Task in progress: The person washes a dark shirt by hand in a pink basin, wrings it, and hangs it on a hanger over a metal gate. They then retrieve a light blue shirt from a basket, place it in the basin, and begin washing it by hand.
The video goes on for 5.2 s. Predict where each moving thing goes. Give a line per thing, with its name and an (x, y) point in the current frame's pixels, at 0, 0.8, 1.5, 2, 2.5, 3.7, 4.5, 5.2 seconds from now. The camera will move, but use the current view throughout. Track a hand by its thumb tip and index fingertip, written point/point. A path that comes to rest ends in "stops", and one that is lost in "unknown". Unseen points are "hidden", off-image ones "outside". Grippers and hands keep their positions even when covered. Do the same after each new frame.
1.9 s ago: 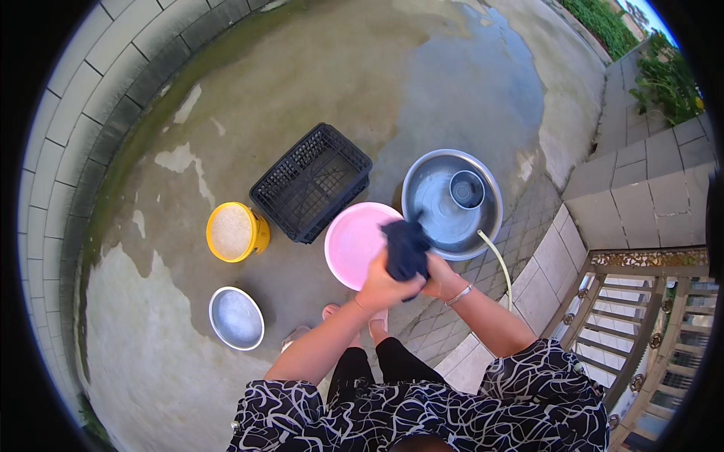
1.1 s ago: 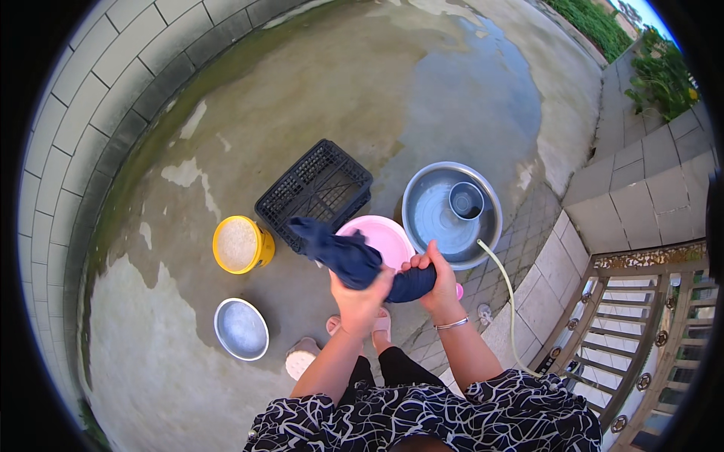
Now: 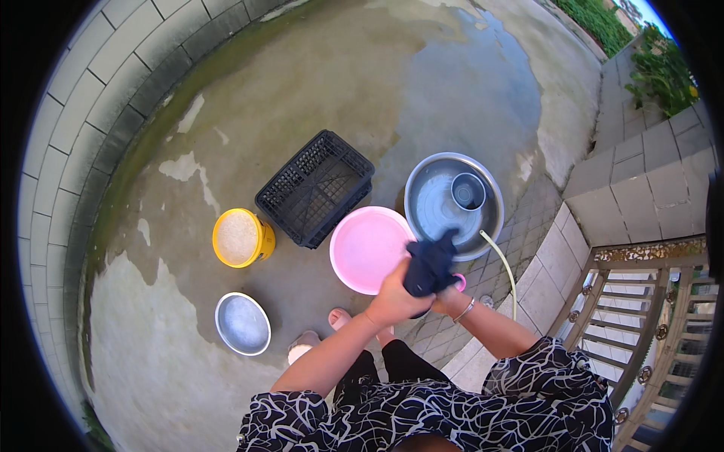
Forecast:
dark navy shirt: (430, 267) (398, 309) (379, 314) (384, 336) (395, 318) (459, 348) outside outside
left hand: (431, 290)/(424, 263) (419, 287)/(414, 283) (372, 283)/(418, 282) (412, 307)/(408, 303) (416, 297)/(403, 287) (484, 335)/(488, 324) outside outside
right hand: (422, 261)/(411, 269) (389, 258)/(402, 252) (403, 257)/(375, 265) (376, 254)/(372, 267) (387, 250)/(384, 257) (462, 382)/(443, 370) outside outside

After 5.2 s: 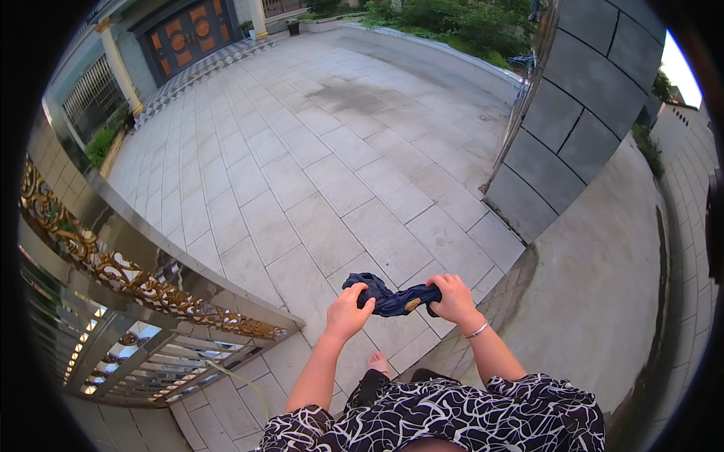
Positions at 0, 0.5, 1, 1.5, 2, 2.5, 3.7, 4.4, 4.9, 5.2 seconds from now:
dark navy shirt: (391, 298) (414, 227) (407, 136) (395, 81) (430, 73) (451, 67) (470, 56) (475, 51) (478, 53) (471, 53)
left hand: (373, 301)/(364, 287) (387, 219)/(381, 216) (387, 107)/(381, 104) (376, 58)/(372, 56) (388, 69)/(387, 68) (441, 71)/(441, 72) (474, 48)/(475, 50) (467, 52)/(469, 55) (482, 47)/(484, 47) (483, 49)/(485, 51)
right hand: (435, 301)/(432, 286) (456, 234)/(453, 219) (419, 165)/(423, 159) (418, 109)/(425, 114) (445, 58)/(447, 56) (452, 53)/(456, 53) (474, 64)/(479, 65) (484, 45)/(484, 47) (490, 57)/(489, 59) (472, 53)/(480, 58)

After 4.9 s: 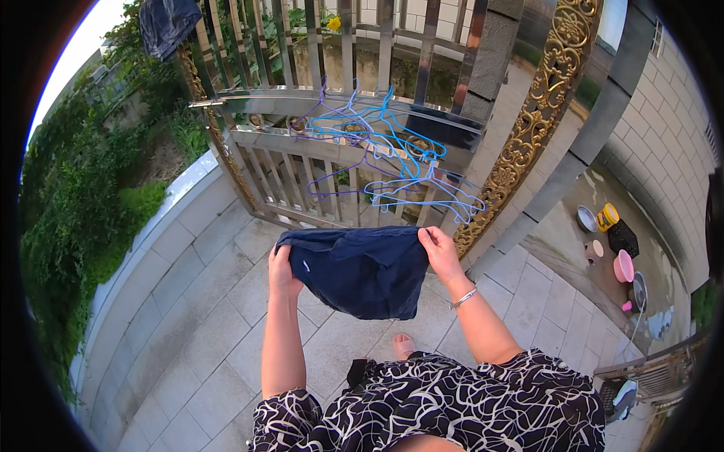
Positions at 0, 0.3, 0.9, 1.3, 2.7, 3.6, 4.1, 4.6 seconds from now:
dark navy shirt: (360, 269) (347, 293) (352, 259) (367, 249) (345, 274) (336, 284) (340, 289) (359, 300)
left hand: (290, 241)/(295, 235) (309, 241)/(326, 238) (291, 241)/(296, 238) (300, 217)/(311, 215) (341, 216)/(350, 215) (331, 249)/(339, 231) (324, 260)/(333, 249) (307, 307)/(304, 300)
right hand: (419, 232)/(417, 240) (381, 291)/(380, 266) (414, 204)/(401, 207) (405, 199)/(395, 190) (363, 244)/(357, 238) (359, 296)/(357, 297) (360, 271)/(361, 268) (386, 273)/(382, 265)

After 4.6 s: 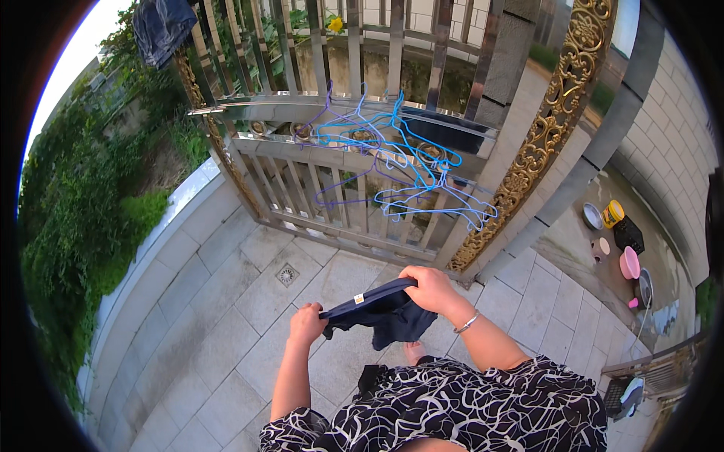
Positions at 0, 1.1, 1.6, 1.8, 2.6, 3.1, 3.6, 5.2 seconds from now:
dark navy shirt: (379, 314) (316, 266) (320, 270) (319, 273) (291, 277) (289, 273) (265, 294) (305, 265)
bright blue clothes hanger: (400, 131) (396, 130) (395, 122) (401, 116) (480, 107) (354, 164) (364, 147) (303, 239)
left hand: (323, 320)/(320, 313) (298, 250)/(296, 249) (282, 256)/(279, 254) (282, 258)/(279, 256) (264, 258)/(264, 257) (263, 251)/(264, 249) (243, 267)/(244, 269) (300, 254)/(298, 235)
right hand: (407, 288)/(404, 280) (440, 168)/(442, 146) (456, 141)/(454, 124) (467, 118)/(461, 103) (542, 171)/(560, 158) (387, 229)/(399, 232) (374, 218)/(387, 216) (313, 239)/(309, 229)

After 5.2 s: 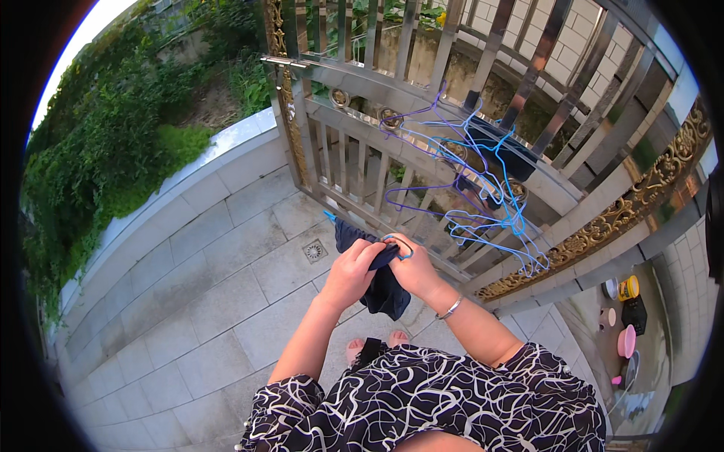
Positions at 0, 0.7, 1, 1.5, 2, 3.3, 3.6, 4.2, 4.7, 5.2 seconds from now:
dark navy shirt: (377, 277) (365, 212) (365, 207) (369, 224) (391, 270) (416, 260) (422, 249) (411, 218) (390, 226) (402, 188)
bright blue clothes hanger: (379, 246) (391, 215) (386, 206) (383, 202) (394, 229) (428, 213) (429, 204) (390, 166) (405, 143) (413, 110)
left hand: (376, 265)/(383, 246) (386, 272)/(378, 251) (394, 283)/(387, 273) (424, 327)/(419, 324) (333, 247)/(331, 233) (365, 204)/(360, 190) (376, 189)/(363, 189) (320, 161)/(303, 168) (340, 134)/(322, 138) (342, 108)/(328, 114)
right hand: (391, 250)/(388, 238) (402, 202)/(391, 174) (398, 194)/(384, 161) (386, 171)/(379, 154) (384, 215)/(368, 203) (417, 190)/(416, 198) (434, 193)/(427, 179) (519, 193)/(511, 181) (495, 214)/(512, 171) (523, 194)/(530, 151)

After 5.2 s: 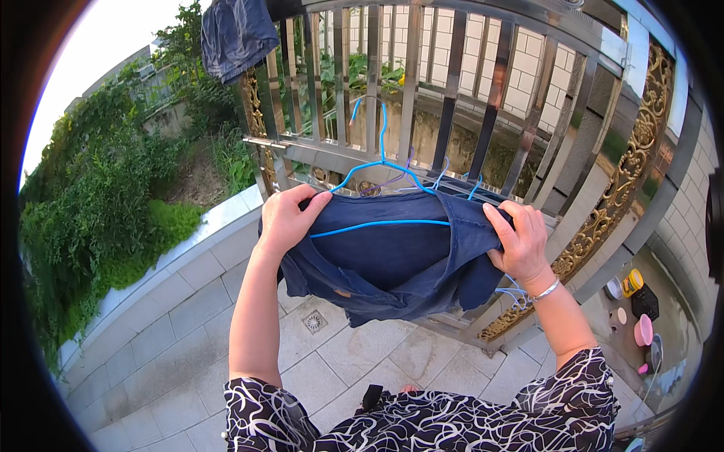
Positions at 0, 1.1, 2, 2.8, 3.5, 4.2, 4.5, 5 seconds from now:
dark navy shirt: (385, 260) (365, 199) (341, 34) (313, 27) (316, 34) (300, 29) (298, 37) (301, 51)
bright blue clothes hanger: (385, 192) (345, 139) outside outside outside outside outside hidden
left hand: (325, 197)/(314, 202) (311, 63)/(330, 77) (298, 83)/(288, 79) (285, 81)/(289, 80) (288, 80)/(293, 80) (271, 81)/(276, 80) (268, 95)/(273, 94) (270, 118)/(270, 119)
right hand: (491, 242)/(488, 207) (438, 164)/(429, 131) outside outside outside outside outside outside

